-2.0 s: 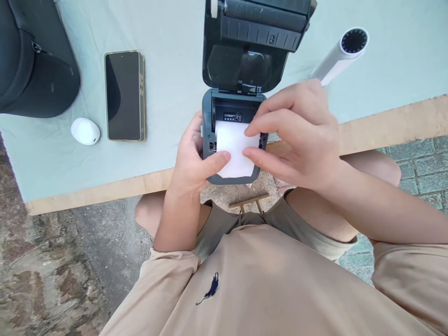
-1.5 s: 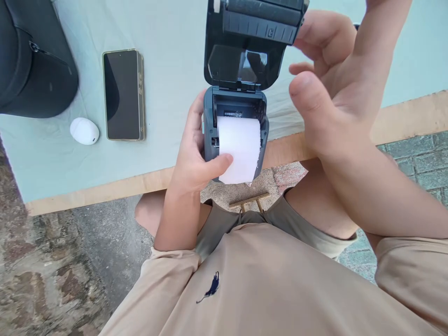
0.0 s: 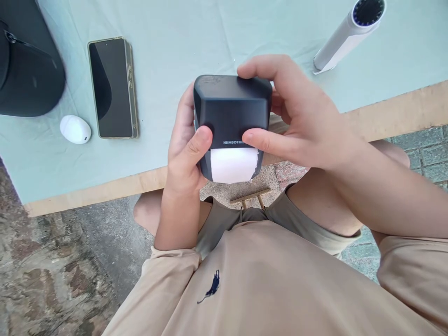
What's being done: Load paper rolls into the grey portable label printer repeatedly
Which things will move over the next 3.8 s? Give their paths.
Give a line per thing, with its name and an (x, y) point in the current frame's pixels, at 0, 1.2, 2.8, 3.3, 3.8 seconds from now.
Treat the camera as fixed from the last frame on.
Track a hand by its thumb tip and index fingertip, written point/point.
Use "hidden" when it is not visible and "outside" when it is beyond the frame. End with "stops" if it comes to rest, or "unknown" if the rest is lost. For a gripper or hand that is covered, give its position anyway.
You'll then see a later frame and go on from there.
grey portable label printer: (232, 126) (233, 118) stops
thick white paper roll: (233, 164) (235, 131) outside stops
thin paper roll with black core: (349, 35) (349, 35) (349, 35) (338, 24) hidden
left hand: (218, 123)/(220, 90) (217, 116)/(219, 63) (201, 119)/(218, 82) (203, 120)/(214, 82) (203, 119)/(216, 91)
right hand: (239, 138)/(227, 83) (305, 30)/(290, 18) unknown

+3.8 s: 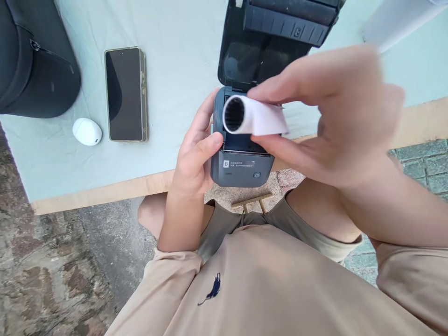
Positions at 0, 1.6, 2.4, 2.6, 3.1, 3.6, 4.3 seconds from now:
thin paper roll with black core: hidden (249, 146) (245, 174) (244, 174) (244, 176) (241, 180) (245, 148)
left hand: (216, 127)/(227, 100) (229, 155)/(220, 94) (231, 137)/(230, 104) (215, 141)/(226, 104) (222, 129)/(231, 105) (199, 118)/(223, 102) (211, 124)/(220, 92)

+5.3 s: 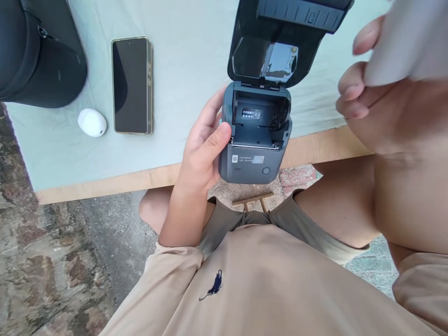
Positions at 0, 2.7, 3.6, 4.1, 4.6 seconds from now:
thick white paper roll: hidden (274, 112) (247, 134) (254, 143) (256, 144)
thin paper roll with black core: (410, 42) hidden (326, 66) stops
left hand: (218, 118)/(235, 89) (220, 120)/(238, 94) (220, 128)/(239, 91) (236, 157)/(235, 87) (233, 165)/(225, 89)
right hand: (414, 30)/(352, 1) (385, 39)/(258, 147) (258, 147)/(261, 151) (258, 156)/(260, 143) (304, 100)/(289, 75)

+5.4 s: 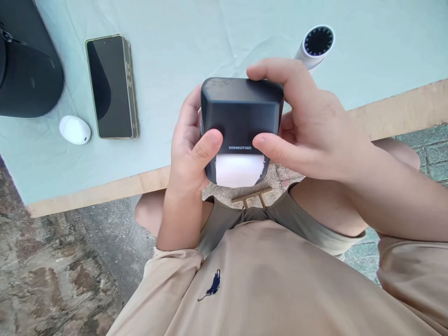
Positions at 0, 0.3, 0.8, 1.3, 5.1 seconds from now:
grey portable label printer: (241, 130) (241, 132) (240, 130) (240, 127) (231, 125)
thick white paper roll: (239, 169) (239, 172) (240, 170) (241, 167) (398, 19)
left hand: (239, 130)/(224, 96) (211, 134)/(216, 91) (211, 115)/(221, 88) (202, 107)/(214, 88) (199, 115)/(210, 81)

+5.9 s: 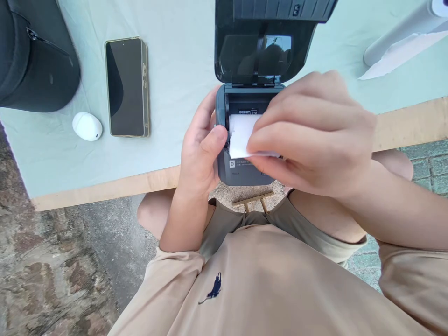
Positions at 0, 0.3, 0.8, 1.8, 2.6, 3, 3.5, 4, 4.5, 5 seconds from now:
grey portable label printer: (249, 125) (251, 126) (255, 124) (255, 130) (251, 132) (251, 132) (254, 133) (254, 132) (253, 129) (250, 126)
thin paper roll with black core: (244, 134) (252, 138) (254, 140) (256, 159) (253, 162) (254, 162) (254, 165) (254, 164) (255, 162) (254, 158)
left hand: (229, 121)/(237, 88) (234, 154)/(221, 89) (226, 158)/(225, 95) (237, 172)/(226, 100) (222, 151)/(228, 97) (225, 139)/(229, 96) (226, 144)/(228, 91) (223, 146)/(227, 95) (209, 118)/(222, 91) (196, 106)/(219, 86)
right hand: (248, 146)/(257, 146) (278, 130)/(270, 113) (291, 111)/(275, 79) (271, 149)/(263, 123) (253, 147)/(239, 91) (258, 145)/(239, 97) (272, 122)/(245, 102) (271, 146)/(251, 105) (270, 139)/(247, 94) (263, 148)/(251, 73)

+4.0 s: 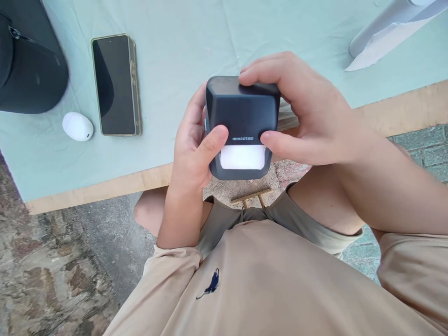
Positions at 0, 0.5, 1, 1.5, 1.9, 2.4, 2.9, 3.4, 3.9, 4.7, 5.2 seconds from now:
grey portable label printer: (242, 126) (241, 123) (237, 120) (236, 118) (238, 118) (237, 116) (239, 110) (239, 111) (239, 111) (237, 117) (243, 114)
thick white paper roll: (389, 30) (389, 30) (389, 30) (389, 30) (389, 30) (389, 30) (389, 30) (397, 10) hidden (237, 129) (245, 135)
thin paper roll with black core: (242, 157) (243, 154) (243, 152) (237, 120) (240, 123) (358, 20) (305, 64) (309, 61) hidden hidden hidden
left hand: (213, 141)/(216, 90) (197, 112)/(209, 86) (183, 101)/(206, 81) (210, 115)/(208, 78) (207, 111)/(208, 80) (211, 107)/(216, 76) (207, 102)/(216, 71) (214, 101)/(220, 74) (221, 116)/(217, 82) (228, 145)/(208, 79) (238, 178)/(187, 65)
right hand: (257, 138)/(236, 98) (256, 132)/(232, 87) (248, 139)/(235, 66) (266, 56)/(259, 50) (252, 112)/(240, 94) (322, 25)/(316, 34) (281, 102)/(291, 36) (357, 37)/outside unknown

